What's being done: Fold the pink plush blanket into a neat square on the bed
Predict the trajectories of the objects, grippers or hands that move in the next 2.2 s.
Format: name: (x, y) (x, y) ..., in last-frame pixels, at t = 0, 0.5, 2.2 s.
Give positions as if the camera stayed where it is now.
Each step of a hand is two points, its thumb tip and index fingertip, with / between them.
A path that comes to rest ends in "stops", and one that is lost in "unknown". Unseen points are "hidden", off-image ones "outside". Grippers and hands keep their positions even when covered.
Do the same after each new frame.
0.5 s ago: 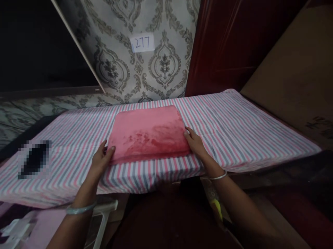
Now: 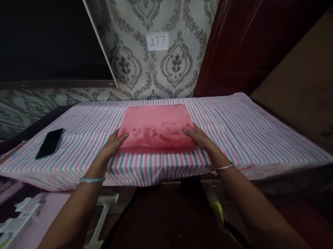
left hand: (127, 133)/(124, 128) (122, 135)/(117, 129) (121, 138)/(116, 137)
right hand: (185, 129)/(184, 123) (194, 132)/(188, 130) (190, 145)/(189, 139)

